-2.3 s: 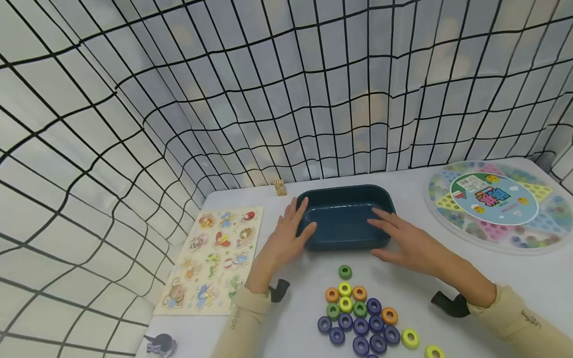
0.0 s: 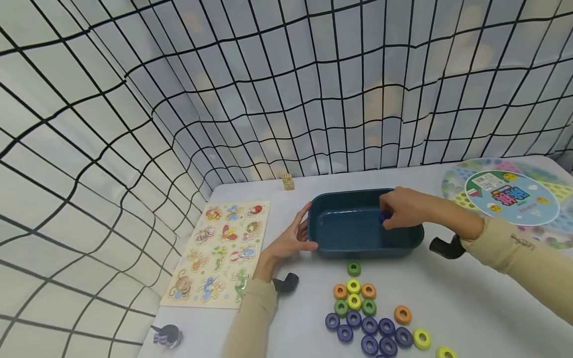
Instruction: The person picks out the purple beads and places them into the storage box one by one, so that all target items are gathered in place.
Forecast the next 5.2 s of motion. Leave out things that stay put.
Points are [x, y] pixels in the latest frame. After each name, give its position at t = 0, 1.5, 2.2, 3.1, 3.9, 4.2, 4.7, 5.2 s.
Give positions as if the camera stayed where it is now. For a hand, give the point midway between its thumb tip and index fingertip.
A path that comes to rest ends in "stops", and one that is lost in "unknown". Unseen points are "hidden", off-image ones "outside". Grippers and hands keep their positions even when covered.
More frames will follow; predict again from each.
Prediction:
purple ring bead: [385, 216] [326, 215] stops
purple ring bead: [332, 321] [332, 321] [332, 321] hidden [318, 339] [327, 319] [342, 252] [350, 219]
right hand: [371, 220] [317, 216] [323, 285] [309, 334] [304, 342] [312, 322] [327, 257] [336, 225]

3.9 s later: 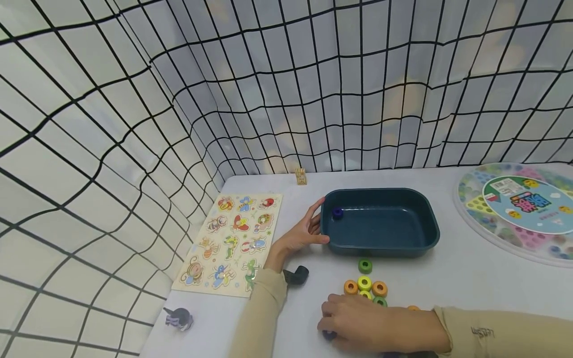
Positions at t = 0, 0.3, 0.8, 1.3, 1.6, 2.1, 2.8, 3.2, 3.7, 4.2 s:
purple ring bead: [329, 333] [338, 314] [357, 248] [364, 217] [361, 210] [349, 210] [354, 210] stops
right hand: [315, 335] [324, 316] [342, 252] [350, 221] [348, 214] [339, 216] [341, 210] [339, 246] [347, 331] [347, 330]

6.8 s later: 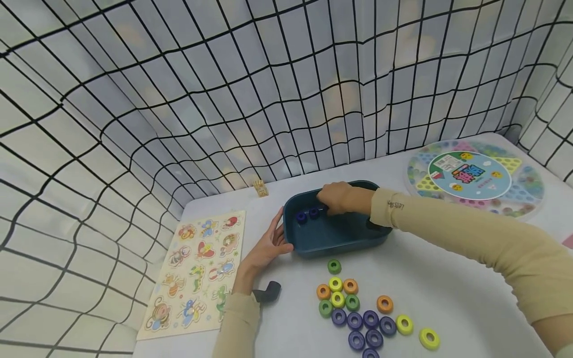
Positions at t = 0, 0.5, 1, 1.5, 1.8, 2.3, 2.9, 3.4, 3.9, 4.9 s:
purple ring bead: [338, 316] [338, 316] [338, 316] [338, 316] [337, 318] [335, 326] [334, 346] [335, 313] [344, 258] [345, 202]
right hand: [316, 211] [309, 219] [314, 257] [325, 309] [325, 318] [326, 327] [323, 347] [321, 317] [329, 262] [332, 206]

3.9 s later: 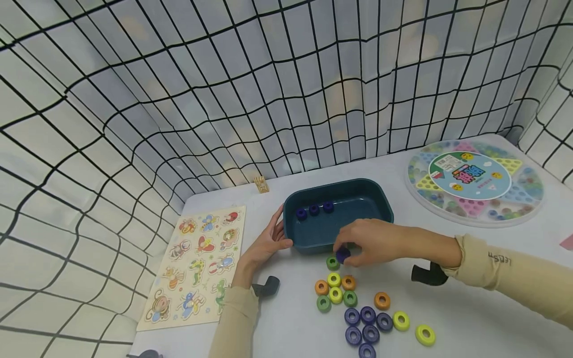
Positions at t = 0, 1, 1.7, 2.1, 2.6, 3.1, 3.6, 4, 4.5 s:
purple ring bead: [343, 255] [345, 200] [340, 203] stops
right hand: [329, 259] [332, 203] [329, 206] [328, 205] [319, 210] [311, 233] [315, 270] [326, 296] [340, 320]

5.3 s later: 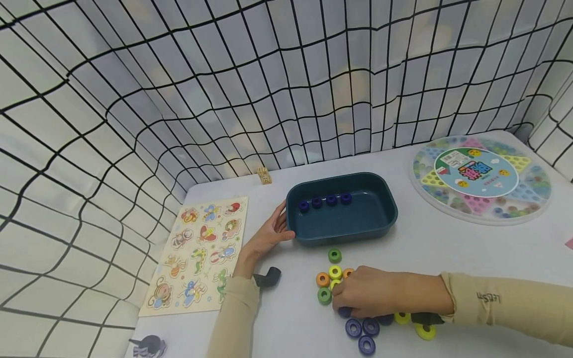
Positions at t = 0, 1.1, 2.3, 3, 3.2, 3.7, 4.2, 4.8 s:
purple ring bead: [345, 311] [350, 238] [356, 193] hidden hidden hidden hidden [361, 196]
right hand: [334, 313] [336, 244] [344, 197] [346, 196] [346, 197] [347, 196] [336, 202] [326, 242]

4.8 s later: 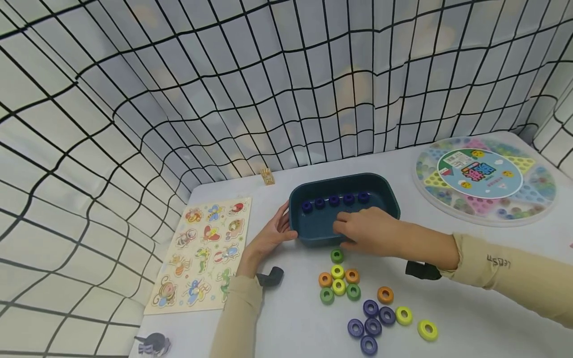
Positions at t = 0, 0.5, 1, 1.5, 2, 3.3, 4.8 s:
purple ring bead: [355, 328] [355, 328] [356, 329] [344, 328] [345, 306] [348, 204] [308, 219]
right hand: [328, 242] [337, 310] [344, 332] [332, 331] [331, 311] [335, 209] [299, 219]

